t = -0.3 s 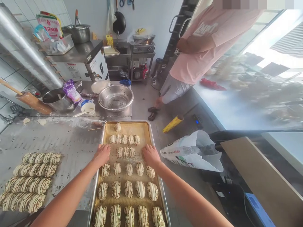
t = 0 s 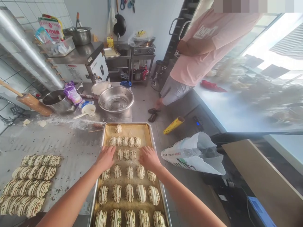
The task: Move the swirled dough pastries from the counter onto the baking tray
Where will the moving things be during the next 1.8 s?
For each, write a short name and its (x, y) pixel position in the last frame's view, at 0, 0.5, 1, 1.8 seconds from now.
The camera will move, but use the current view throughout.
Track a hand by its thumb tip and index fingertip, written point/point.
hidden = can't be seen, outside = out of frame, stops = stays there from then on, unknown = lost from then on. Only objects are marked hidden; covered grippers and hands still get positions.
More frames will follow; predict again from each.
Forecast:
swirled dough pastry: (137, 142) (137, 142) (138, 141) (149, 141)
left hand: (113, 158)/(118, 148) (117, 159)/(121, 151) (114, 144)/(117, 137) (121, 145)/(125, 137)
right hand: (140, 160)/(138, 150) (138, 161)/(134, 151) (138, 146)/(136, 138) (136, 146)/(134, 138)

